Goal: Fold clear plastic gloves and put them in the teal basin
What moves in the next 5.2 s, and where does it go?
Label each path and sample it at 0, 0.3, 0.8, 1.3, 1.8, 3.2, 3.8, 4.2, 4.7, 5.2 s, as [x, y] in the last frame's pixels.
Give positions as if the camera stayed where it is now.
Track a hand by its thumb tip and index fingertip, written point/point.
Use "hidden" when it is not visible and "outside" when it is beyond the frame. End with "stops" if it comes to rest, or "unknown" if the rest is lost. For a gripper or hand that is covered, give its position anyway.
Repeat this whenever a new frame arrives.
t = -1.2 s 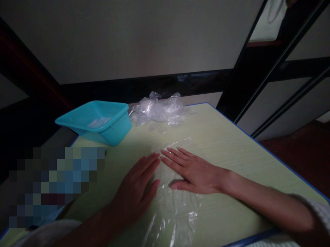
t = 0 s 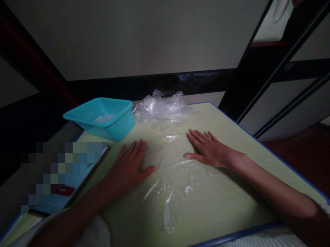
clear plastic glove: [173, 175] [171, 176] [171, 179] [170, 179] [170, 179] [168, 183] [168, 182] [168, 182] [170, 181] [170, 184]
left hand: [153, 166]/[146, 144] [155, 163]/[151, 144] [157, 170]/[157, 150] [157, 170]/[157, 149] [156, 170]/[157, 150] [150, 158]/[151, 156] [150, 162]/[155, 162] [151, 163]/[156, 164] [157, 171]/[165, 163] [158, 176]/[168, 167]
right hand: [184, 158]/[184, 134] [178, 165]/[174, 139] [177, 174]/[174, 143] [177, 172]/[173, 143] [181, 161]/[179, 139] [184, 153]/[181, 140] [188, 143]/[191, 141] [188, 143]/[191, 144] [187, 138]/[190, 140] [187, 144]/[186, 137]

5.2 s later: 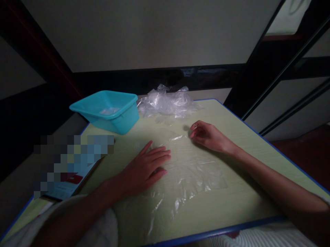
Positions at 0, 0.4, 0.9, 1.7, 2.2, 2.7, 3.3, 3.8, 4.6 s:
clear plastic glove: [174, 177] [177, 184] [177, 187] stops
left hand: [163, 168]/[172, 160] [164, 173]/[175, 168] [153, 151]/[157, 143] [158, 159]/[162, 146] [159, 162]/[167, 143] [159, 162]/[167, 146] [160, 162]/[168, 148] [160, 162]/[168, 147] [163, 170]/[170, 156]
right hand: [192, 138]/[191, 132] [190, 144]/[189, 136] [191, 147]/[185, 139] [192, 147]/[181, 141] [193, 147]/[181, 141] [193, 147]/[183, 139] [194, 155]/[182, 146] [191, 163]/[184, 156] [188, 157]/[182, 151]

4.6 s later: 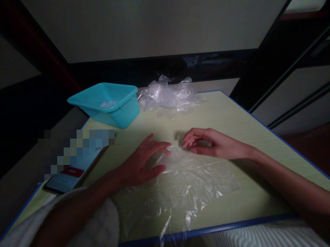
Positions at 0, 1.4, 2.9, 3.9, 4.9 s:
clear plastic glove: [179, 182] [176, 170] [171, 160] [166, 157] [167, 156]
left hand: [164, 165]/[171, 150] [165, 164]/[172, 153] [163, 178]/[161, 176] [147, 204]/[152, 209] [159, 174]/[158, 176]
right hand: [191, 152]/[185, 146] [193, 135]/[192, 133] [194, 133]/[191, 131] [181, 162]/[184, 167] [178, 181]/[182, 182]

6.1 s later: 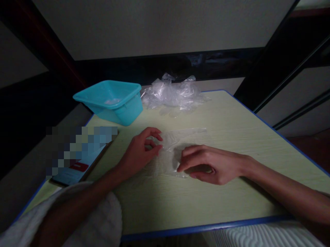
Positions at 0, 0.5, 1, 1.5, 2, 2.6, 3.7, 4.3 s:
clear plastic glove: [170, 154] [171, 153] [172, 152] [174, 152] [176, 153] [177, 154] [171, 160] [172, 160]
left hand: [162, 146]/[160, 136] [162, 151]/[167, 149] [174, 167]/[176, 153] [170, 165]/[177, 148] [164, 154]/[170, 142] [160, 152]/[167, 145] [158, 145]/[160, 135] [160, 151]/[170, 142]
right hand: [194, 174]/[180, 179] [192, 173]/[185, 183] [194, 176]/[188, 186] [193, 172]/[184, 178] [191, 141]/[184, 136] [191, 139]/[186, 135] [193, 174]/[190, 179] [191, 153]/[178, 148]

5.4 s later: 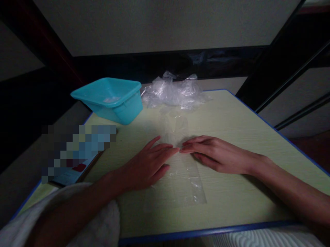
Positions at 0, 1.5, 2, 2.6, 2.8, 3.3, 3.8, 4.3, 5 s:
left hand: [168, 165]/[180, 153] [159, 151]/[169, 133] [145, 139]/[153, 126] [146, 146]/[154, 141] [146, 147]/[154, 140] [145, 146]/[153, 134] stops
right hand: [195, 155]/[181, 153] [197, 154]/[188, 155] [193, 158]/[181, 154] [197, 187]/[189, 173] [203, 215]/[198, 193] [203, 200]/[198, 196] [198, 178]/[194, 180] [198, 162]/[189, 160] [198, 167]/[194, 166]

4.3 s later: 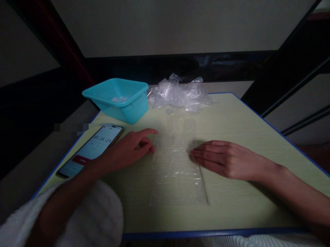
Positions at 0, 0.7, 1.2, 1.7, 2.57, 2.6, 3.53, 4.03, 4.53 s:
clear plastic glove: [177, 161] [176, 161] [176, 162] [177, 161] [177, 159] [177, 159] [178, 160] [176, 153] [177, 143]
left hand: [151, 145]/[159, 134] [151, 145]/[158, 133] [150, 145]/[157, 133] [150, 147]/[158, 135] [149, 150]/[158, 137] [149, 150]/[158, 138] [149, 158]/[161, 144] [147, 163]/[162, 147] [150, 161]/[159, 146]
right hand: [202, 163]/[193, 162] [203, 168]/[198, 168] [199, 167]/[191, 164] [199, 164]/[192, 164] [199, 164]/[186, 163] [199, 164]/[186, 163] [197, 173]/[191, 165] [199, 159]/[201, 168] unknown

